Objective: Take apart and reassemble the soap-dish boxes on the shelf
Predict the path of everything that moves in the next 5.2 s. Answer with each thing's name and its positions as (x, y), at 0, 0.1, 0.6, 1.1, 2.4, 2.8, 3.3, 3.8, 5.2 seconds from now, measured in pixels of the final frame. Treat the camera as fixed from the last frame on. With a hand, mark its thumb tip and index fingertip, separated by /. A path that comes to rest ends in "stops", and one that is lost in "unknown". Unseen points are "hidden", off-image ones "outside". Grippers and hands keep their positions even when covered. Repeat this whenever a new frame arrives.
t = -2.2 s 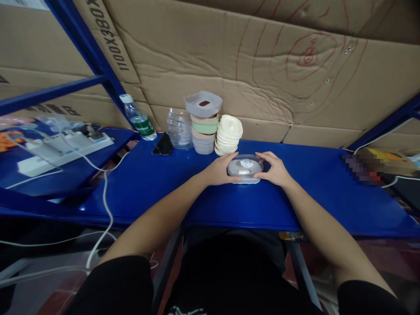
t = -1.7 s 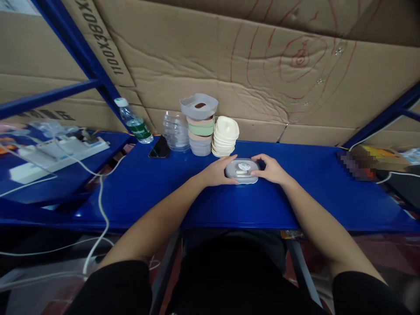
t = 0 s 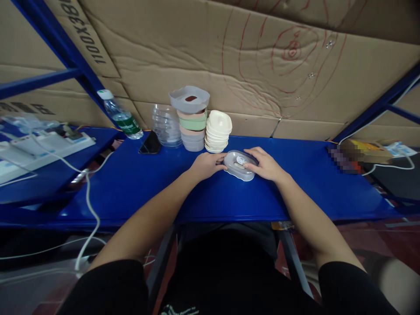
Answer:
clear soap-dish lid: (240, 162) (241, 165) (241, 164) (241, 164) (315, 142) (314, 142) (319, 145) stops
grey soap dish with cream base: (240, 166) (241, 170) (240, 168) (240, 169) (313, 145) (313, 144) (319, 148) stops
cream soap-dish base: (220, 123) (220, 123) (220, 123) (220, 123) (220, 123) (220, 123) (220, 123) (220, 122) (236, 160)
left hand: (226, 167)/(230, 156) (225, 165)/(229, 157) (232, 174)/(231, 153) (228, 167)/(230, 155) (228, 171)/(230, 164) (229, 172)/(231, 165) (230, 171)/(232, 164) stops
right hand: (243, 168)/(241, 152) (242, 172)/(239, 155) (241, 174)/(237, 153) (242, 182)/(237, 152) (308, 151)/(321, 143) (304, 147)/(323, 138) (274, 139)/(280, 130) (223, 134)/(225, 124) (242, 176)/(240, 171)

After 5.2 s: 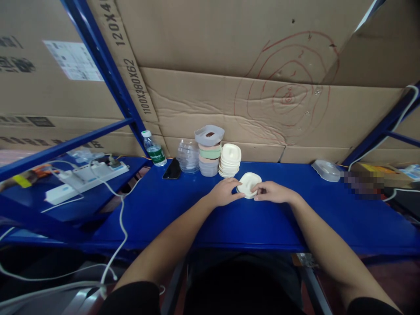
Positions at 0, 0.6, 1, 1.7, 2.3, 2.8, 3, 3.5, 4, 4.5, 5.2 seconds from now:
cream soap-dish base: (249, 185) (245, 187) (241, 190) (240, 190) (243, 194) (243, 194) (243, 194) (243, 194) hidden hidden hidden
grey slotted soap-dish tray: (209, 135) (209, 135) (209, 135) (210, 134) (229, 158) (242, 174) (241, 179) (240, 187) (239, 189) stops
clear soap-dish lid: (188, 147) (188, 147) (188, 147) (188, 147) (188, 147) (188, 147) (188, 147) (188, 147) (188, 147) (190, 147) (185, 139)
left hand: (245, 196)/(243, 186) (242, 193)/(238, 188) (239, 190)/(238, 185) (212, 145)/(204, 135) (213, 163)/(216, 163) (230, 170)/(230, 164) (230, 175)/(229, 170) (229, 182)/(228, 185) (231, 184)/(228, 184) (194, 142)/(189, 137) (187, 134)/(182, 132)
right hand: (255, 200)/(252, 194) (254, 196)/(251, 184) (249, 201)/(253, 197) (248, 199)/(248, 192) (252, 186)/(251, 171) (253, 179)/(258, 183) (252, 178)/(260, 189) (248, 182)/(257, 195) stops

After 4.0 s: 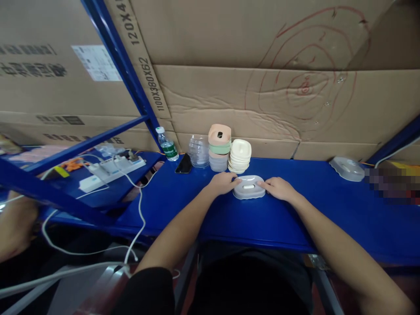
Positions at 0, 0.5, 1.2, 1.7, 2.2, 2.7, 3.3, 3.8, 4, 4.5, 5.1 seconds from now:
grey slotted soap-dish tray: (249, 186) (249, 188) (249, 188) (249, 188) (249, 188) (249, 188) (249, 189) (254, 188) (268, 184) (321, 172) (328, 169)
clear soap-dish lid: (198, 143) (200, 143) (195, 135) (217, 124) (251, 175) (250, 178) (250, 184) (255, 183) (268, 180) (322, 167) (328, 166)
left hand: (240, 180)/(237, 181) (204, 138)/(199, 133) (197, 130)/(193, 128) (196, 127)/(207, 130) (237, 164)/(238, 168) (246, 179)/(241, 171) (246, 188)/(243, 182) stops
right hand: (257, 183)/(268, 194) (258, 182)/(267, 194) (258, 183)/(266, 193) (266, 174)/(265, 173) (262, 182)/(261, 165) (262, 187)/(258, 168) (260, 192)/(255, 174) (265, 195)/(258, 175) (279, 188)/(272, 171) (317, 173)/(329, 167) (323, 169)/(332, 166)

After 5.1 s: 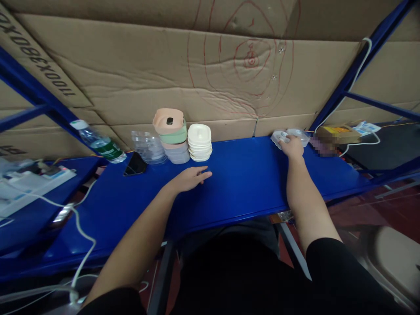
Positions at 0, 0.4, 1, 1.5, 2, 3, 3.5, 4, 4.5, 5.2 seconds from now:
cream soap-dish base: (199, 134) (199, 134) (199, 134) (199, 134) (198, 135) (223, 170) (217, 173) (214, 172) (213, 172) (210, 173)
pink slotted soap-dish tray: (169, 121) (169, 121) (169, 121) (169, 121) (169, 121) (169, 121) (169, 121) (169, 120) (162, 112) (220, 150)
left hand: (212, 172)/(208, 167) (212, 173)/(209, 167) (211, 173)/(209, 166) (202, 158)/(200, 153) (203, 150)/(199, 142) (221, 180)/(211, 174) (210, 164)/(205, 162) (174, 138)/(164, 124) (166, 134)/(164, 133) (201, 156)/(202, 162)
right hand: (278, 141)/(285, 137) (277, 142)/(286, 136) (280, 140)/(289, 135) (269, 138)/(278, 129) (259, 142)/(264, 133) (232, 163)/(240, 164) (227, 173)/(230, 174) (225, 173)/(226, 175) (226, 172)/(225, 169) (233, 150)/(232, 147)

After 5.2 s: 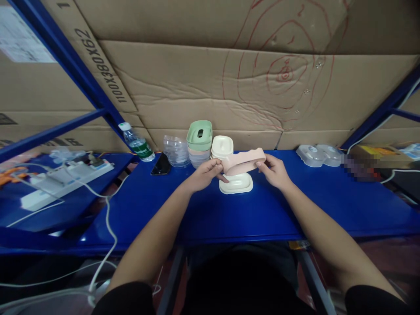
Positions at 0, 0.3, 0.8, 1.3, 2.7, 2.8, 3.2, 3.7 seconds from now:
pink slotted soap-dish tray: (243, 162) (241, 165) (236, 173) (237, 177) (237, 185) stops
left hand: (225, 166)/(225, 171) (225, 165)/(230, 161) (225, 172)/(228, 169) (226, 177)/(228, 177) (206, 155)/(206, 155) (191, 148)/(188, 144) (186, 140)/(171, 129) (182, 133)/(173, 133)
right hand: (257, 163)/(255, 159) (253, 164)/(260, 170) (247, 169)/(256, 180) (246, 173)/(256, 184) (245, 176)/(258, 186) stops

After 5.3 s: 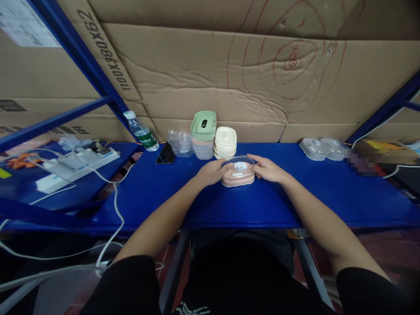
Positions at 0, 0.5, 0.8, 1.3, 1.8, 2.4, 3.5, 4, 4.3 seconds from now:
pink slotted soap-dish tray: (238, 176) (238, 175) (237, 175) (254, 168) (297, 153) (294, 148) (297, 151) stops
clear soap-dish lid: (238, 166) (238, 169) (238, 170) (255, 164) (298, 148) stops
left hand: (232, 164)/(232, 164) (229, 164)/(227, 169) (228, 162)/(226, 168) (228, 163)/(225, 158) (231, 171)/(228, 163) (232, 173)/(230, 165) (224, 152)/(223, 142) (226, 152)/(224, 148) (230, 156)/(229, 152)
right hand: (249, 166)/(246, 155) (247, 167)/(245, 162) (247, 167)/(246, 157) (263, 174)/(255, 159) (297, 155)/(301, 148) (286, 147)/(286, 142) (255, 166)/(252, 161) stops

